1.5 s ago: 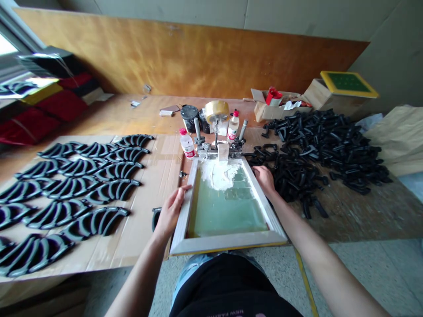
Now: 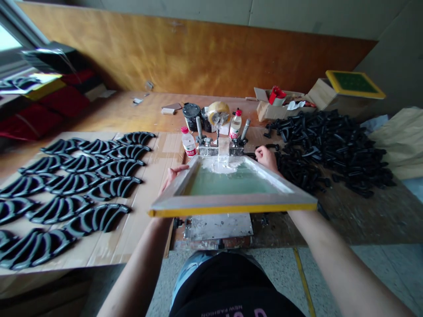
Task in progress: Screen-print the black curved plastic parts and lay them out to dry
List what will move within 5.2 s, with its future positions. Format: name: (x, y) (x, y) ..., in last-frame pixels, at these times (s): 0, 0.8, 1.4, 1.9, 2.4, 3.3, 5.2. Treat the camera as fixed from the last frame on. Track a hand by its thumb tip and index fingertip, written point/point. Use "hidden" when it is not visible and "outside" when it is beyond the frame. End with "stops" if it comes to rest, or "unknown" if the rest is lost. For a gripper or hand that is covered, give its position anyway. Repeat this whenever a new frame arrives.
aluminium screen-printing frame with green mesh: (226, 180) (226, 159) (226, 159) (223, 202) (222, 201) (226, 184) (226, 200)
small ink-covered squeegee: (224, 146) (224, 146) (224, 146) (224, 146) (222, 187) (225, 149) (225, 149)
black curved plastic part: hidden (256, 177) (224, 185) hidden hidden hidden (141, 226)
right hand: (251, 154)/(250, 152) (259, 181)/(252, 180) (226, 190)/(223, 187) (248, 167)/(246, 160) (228, 186)/(226, 189) (251, 153)/(249, 150) (252, 172)/(247, 170)

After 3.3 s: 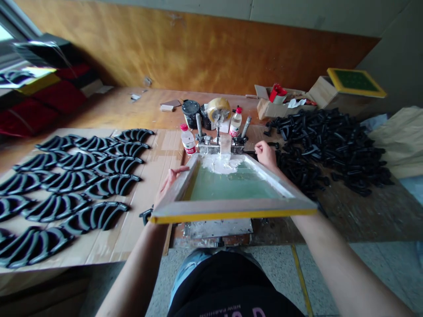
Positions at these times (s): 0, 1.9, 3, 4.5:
aluminium screen-printing frame with green mesh: (227, 182) (226, 198) (232, 154) (232, 154)
small ink-covered squeegee: (225, 144) (225, 144) (224, 180) (222, 139)
left hand: (174, 170)/(187, 169) (182, 190)/(190, 187) (194, 202)/(190, 194) unknown
right hand: (252, 151)/(250, 148) (252, 170)/(247, 168) (223, 183)/(219, 180) (266, 175)/(266, 176)

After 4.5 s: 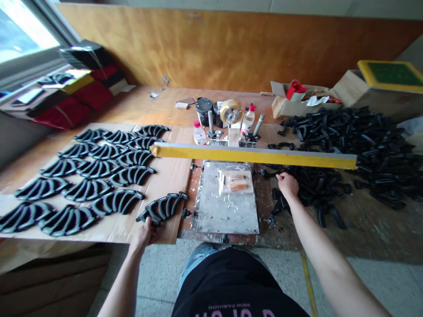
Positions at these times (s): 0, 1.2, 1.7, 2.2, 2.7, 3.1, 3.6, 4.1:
black curved plastic part: (177, 202) (166, 196) (161, 191) (159, 195) (157, 197) (159, 194) (172, 141) (179, 128)
black curved plastic part: (170, 204) (161, 201) (150, 200) (156, 202) (152, 200) (153, 197) (167, 141) (175, 129)
black curved plastic part: (162, 207) (152, 205) (149, 207) (156, 208) (153, 206) (154, 203) (168, 143) (174, 130)
black curved plastic part: (154, 210) (141, 210) (137, 214) (147, 215) (143, 214) (142, 211) (160, 145) (167, 132)
black curved plastic part: hidden (121, 219) (111, 222) (107, 228) (108, 224) (102, 220) (148, 148) (158, 133)
black curved plastic part: (271, 173) (233, 180) (233, 180) (233, 180) (233, 180) (233, 180) (233, 180) hidden
right hand: (277, 175)/(277, 176) (173, 206)/(176, 205) (173, 201)/(172, 202) (169, 205)/(169, 205) (153, 227)/(149, 215) (149, 224)/(152, 214) (160, 154)/(166, 149) (166, 139)/(170, 132)

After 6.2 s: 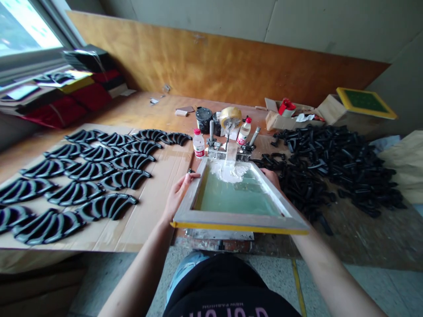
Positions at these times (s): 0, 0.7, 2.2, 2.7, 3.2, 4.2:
aluminium screen-printing frame with green mesh: (235, 191) (234, 163) (234, 163) (234, 163) (231, 202) (227, 203)
small ink-covered squeegee: (232, 151) (230, 190) (242, 149) (242, 149) (242, 149) (233, 188)
black curved plastic part: hidden hidden (179, 196) (173, 204) stops
black curved plastic part: hidden hidden (275, 193) (240, 187) hidden hidden
left hand: (192, 177)/(199, 179) (201, 200)/(199, 193) (185, 198)/(184, 210) (186, 170)/(189, 177) (195, 185)/(198, 184) (201, 197)/(198, 193)

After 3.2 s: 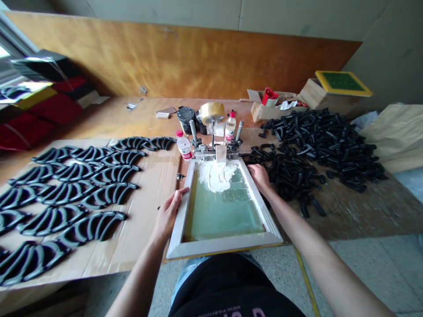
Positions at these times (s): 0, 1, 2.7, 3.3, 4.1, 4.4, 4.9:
small ink-covered squeegee: (221, 153) (219, 190) (222, 148) (222, 148) (217, 169) (219, 187) (217, 178)
left hand: (181, 192)/(186, 189) (192, 202)/(190, 197) (166, 194)/(165, 201) (177, 189)/(186, 189) (191, 202)/(190, 197) stops
right hand: (247, 166)/(243, 160) (223, 190)/(220, 191) (243, 181)/(243, 181) (249, 168)/(244, 168) (221, 172)/(218, 171) (226, 191)/(222, 193) (220, 182)/(215, 179)

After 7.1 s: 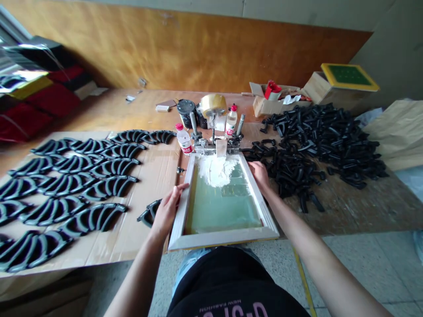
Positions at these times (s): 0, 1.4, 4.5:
aluminium screen-printing frame with green mesh: (221, 195) (221, 183) (221, 188)
left hand: (179, 188)/(186, 184) (170, 172)/(183, 170) (177, 178)/(186, 178)

